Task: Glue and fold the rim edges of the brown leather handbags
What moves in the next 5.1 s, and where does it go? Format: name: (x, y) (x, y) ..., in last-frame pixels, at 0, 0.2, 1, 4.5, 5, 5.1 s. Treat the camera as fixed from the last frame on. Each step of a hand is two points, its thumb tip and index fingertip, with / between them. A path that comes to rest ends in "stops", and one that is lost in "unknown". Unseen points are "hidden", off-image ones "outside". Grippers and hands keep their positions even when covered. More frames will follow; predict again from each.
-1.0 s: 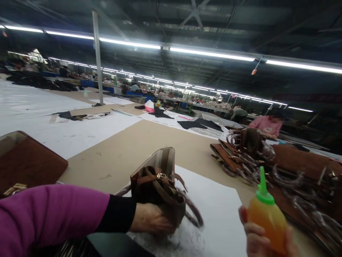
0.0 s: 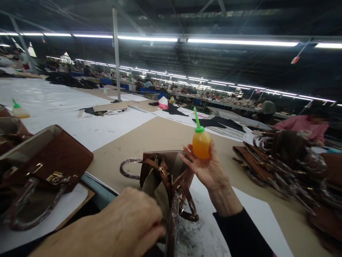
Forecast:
brown leather handbag: (166, 187) (165, 195) (174, 196) (157, 201) (157, 207) (156, 207)
glue bottle with green nozzle: (201, 143) (204, 146) (219, 162) hidden hidden hidden
left hand: (151, 226)/(152, 221) (186, 194)/(181, 186) (156, 174)/(165, 171) (180, 167)/(185, 163) (196, 168)/(194, 162) (199, 166)/(195, 162)
right hand: (213, 139)/(199, 143) (215, 141)/(201, 144) (232, 159)/(214, 154) unknown

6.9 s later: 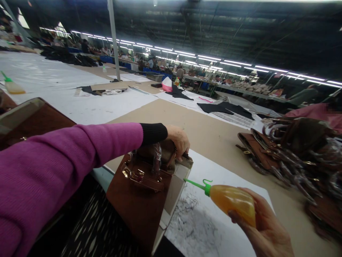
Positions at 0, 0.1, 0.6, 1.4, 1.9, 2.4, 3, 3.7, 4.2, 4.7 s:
brown leather handbag: (149, 194) (149, 194) (150, 193) (150, 188) (153, 180) (151, 176) (148, 171) (141, 181) (139, 182) (139, 183)
glue bottle with green nozzle: (232, 203) (231, 207) (226, 227) (217, 250) (223, 249) (225, 203) (202, 187) (201, 193) (203, 196) (201, 200)
left hand: (178, 163)/(179, 160) (178, 162)/(178, 160) (178, 161)/(179, 160) (179, 161)/(177, 160) (178, 150)/(179, 151) unknown
right hand: (233, 205)/(239, 191) (232, 210)/(237, 195) (227, 237)/(230, 212) outside/(218, 232) (228, 252)/(217, 230) (228, 202)/(224, 192) (202, 186)/(207, 181) (201, 192)/(205, 186) (204, 194)/(205, 189) (202, 198)/(202, 192)

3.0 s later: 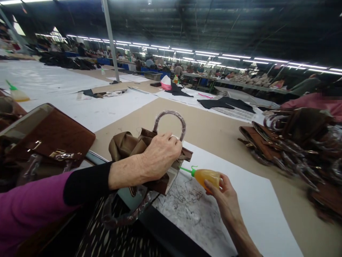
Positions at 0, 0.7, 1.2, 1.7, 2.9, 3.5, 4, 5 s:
brown leather handbag: (155, 166) (149, 175) (148, 176) (147, 176) (148, 175) (147, 175) (147, 175) (150, 167)
glue bottle with green nozzle: (207, 179) (206, 184) (208, 188) (206, 191) (206, 213) (206, 213) (205, 211) (203, 193)
left hand: (168, 153)/(174, 151) (168, 161)/(171, 156) (167, 165)/(171, 156) (168, 165)/(171, 157) (166, 167)/(170, 159) (166, 167)/(169, 159) (166, 167)/(169, 159) (164, 155)/(170, 153)
right hand: (207, 178)/(211, 174) (206, 183)/(209, 178) (209, 185)/(209, 181) (208, 189)/(207, 184) (208, 211)/(205, 203) (209, 207)/(203, 202) (208, 205)/(202, 201) (202, 196)/(209, 187)

